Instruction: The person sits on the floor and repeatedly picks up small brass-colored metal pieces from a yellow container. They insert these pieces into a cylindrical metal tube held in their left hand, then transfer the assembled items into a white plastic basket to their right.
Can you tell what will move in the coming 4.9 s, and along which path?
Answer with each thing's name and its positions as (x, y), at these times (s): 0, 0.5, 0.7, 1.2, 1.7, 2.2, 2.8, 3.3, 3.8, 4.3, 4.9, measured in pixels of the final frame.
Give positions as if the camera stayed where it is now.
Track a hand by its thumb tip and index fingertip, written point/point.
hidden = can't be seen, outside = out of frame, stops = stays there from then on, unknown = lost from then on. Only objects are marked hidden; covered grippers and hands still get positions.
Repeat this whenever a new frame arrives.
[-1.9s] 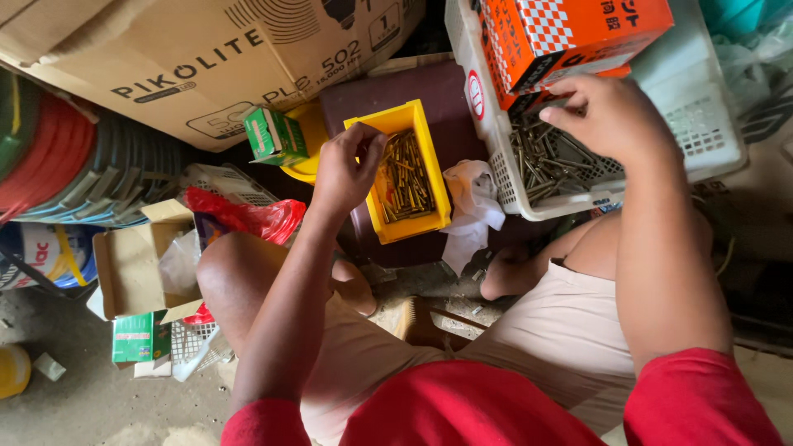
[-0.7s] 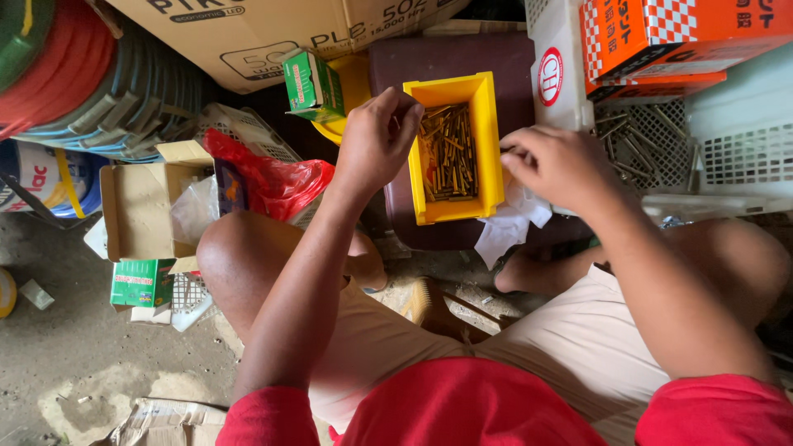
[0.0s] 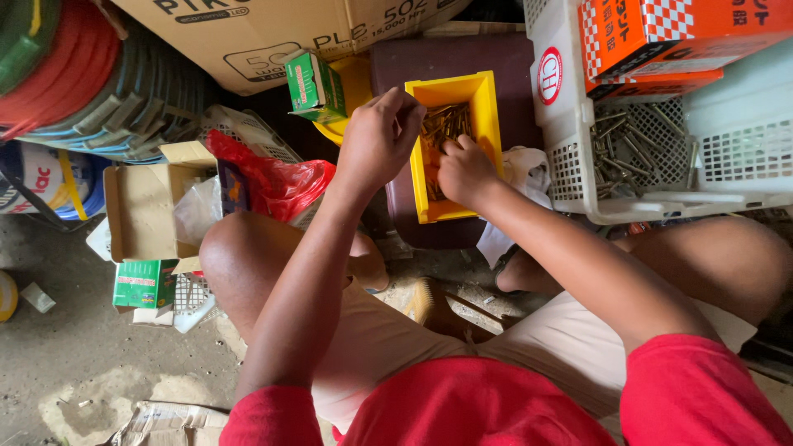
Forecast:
short metal sleeve: hidden hidden hidden hidden hidden (443, 143) (484, 142) (517, 101) (544, 109) (543, 116) (524, 133)
left hand: (419, 113)/(416, 110) (420, 114)/(417, 114) (423, 114)/(418, 114) (422, 116)/(418, 116) (421, 120)/(421, 118) (423, 120)/(420, 118) (425, 123)/(422, 119) (440, 121)/(431, 126) (443, 137)/(436, 143) (427, 134)/(430, 147) (469, 107)/(468, 107)
right hand: (441, 171)/(450, 176) (457, 156)/(468, 165) (442, 131)/(453, 139) (447, 153)/(453, 162) (437, 152)/(440, 158) (449, 152)/(439, 137) (488, 142)/(469, 130) (520, 113)/(528, 94) (552, 113)/(552, 107) (557, 116)/(552, 107) (533, 127)/(527, 122)

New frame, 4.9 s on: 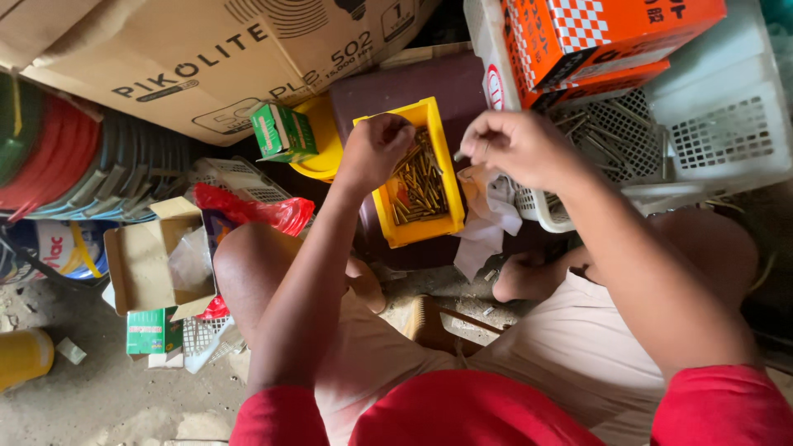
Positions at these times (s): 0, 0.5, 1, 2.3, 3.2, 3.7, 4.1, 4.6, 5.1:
long brass-colored bolt: hidden (413, 130) (439, 152) (426, 165) (358, 117) (361, 117) stops
short metal sleeve: (460, 155) (432, 170) (461, 129) (430, 163) hidden hidden hidden hidden hidden
left hand: (411, 135)/(413, 134) (420, 135)/(426, 137) (423, 169)/(435, 168) (430, 172)/(439, 169) (356, 135)/(364, 136) stops
right hand: (466, 148)/(462, 144) (432, 170)/(432, 164) (466, 130)/(462, 118) (429, 145)/(412, 140) (411, 183)/(419, 193) (408, 158)/(418, 170) (414, 165)/(412, 178) (416, 174)/(420, 186) (418, 177)/(418, 186)

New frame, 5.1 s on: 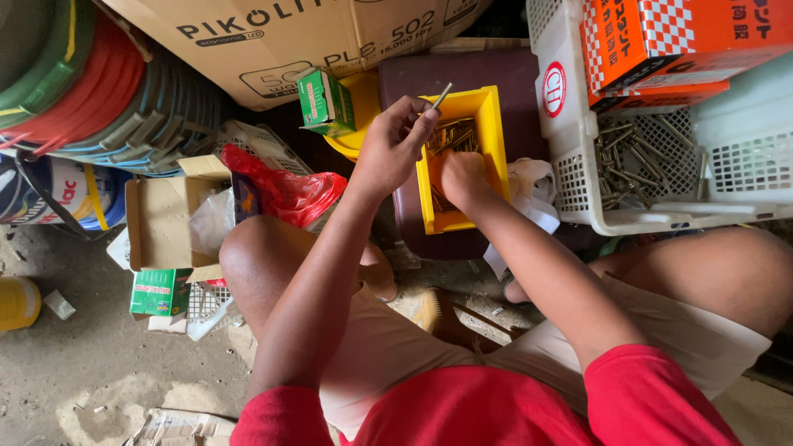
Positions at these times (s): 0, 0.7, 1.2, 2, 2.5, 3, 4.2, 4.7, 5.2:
long brass-colored bolt: (441, 98) (454, 110) (451, 113) (441, 111) (440, 102) (417, 80) (458, 120) (460, 117) (461, 171)
small brass nut: hidden (470, 93) (467, 99) (457, 91) (455, 82) (476, 115) (491, 141) (502, 152) hidden
left hand: (433, 113)/(439, 115) (443, 124)/(446, 131) (441, 125)/(443, 131) (442, 119)/(452, 114) (432, 113)/(445, 108) (408, 101)/(416, 108) (437, 129)/(448, 135) (438, 127)/(446, 130) (461, 176)/(461, 148)
right hand: (453, 169)/(451, 178) (471, 97)/(474, 85) (467, 104)/(466, 94) (445, 100)/(446, 92) (441, 89)/(440, 88) (452, 112)/(449, 114) (489, 149)/(487, 129) (510, 149)/(499, 141) (493, 139)/(475, 163)

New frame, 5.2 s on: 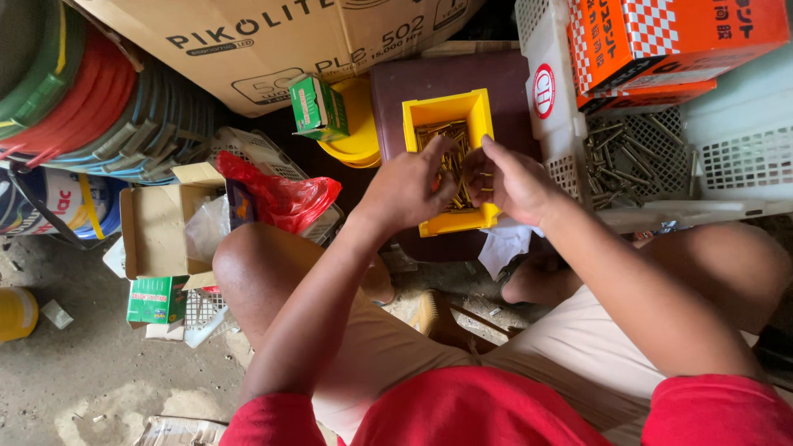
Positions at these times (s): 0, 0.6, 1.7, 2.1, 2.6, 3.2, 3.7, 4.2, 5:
long brass-colored bolt: (451, 173) hidden (419, 137) (420, 139) (444, 149) (460, 163) (461, 165) stops
left hand: (451, 179)/(451, 151) (449, 180)/(445, 158) (411, 153)/(411, 138) (412, 153)/(413, 139) (422, 158)/(433, 146) (440, 169)/(449, 158) (442, 170)/(451, 161) (444, 168)/(453, 161) (448, 171)/(461, 165)
right hand: (483, 141)/(466, 164) (457, 172)/(455, 182) (459, 206)/(459, 216) (453, 205)/(456, 213) (501, 169)/(506, 157) (507, 174)/(513, 163) (510, 170)/(516, 162) (512, 171)/(520, 163) (506, 175)/(513, 166)

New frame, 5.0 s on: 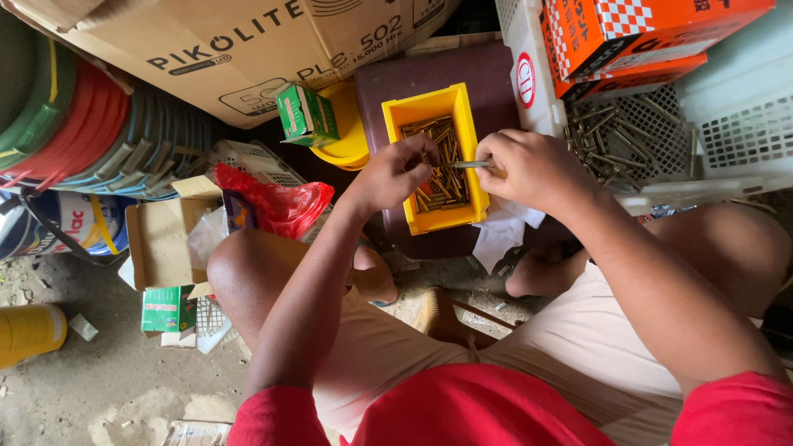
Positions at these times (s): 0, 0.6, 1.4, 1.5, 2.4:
long brass-colored bolt: (442, 165) (455, 159) stops
left hand: (426, 168)/(439, 161) (449, 155)/(454, 168) stops
right hand: (483, 168)/(489, 159) (475, 157)/(464, 145) (488, 140)/(472, 134) (487, 144)/(470, 134) (481, 153)/(471, 140)

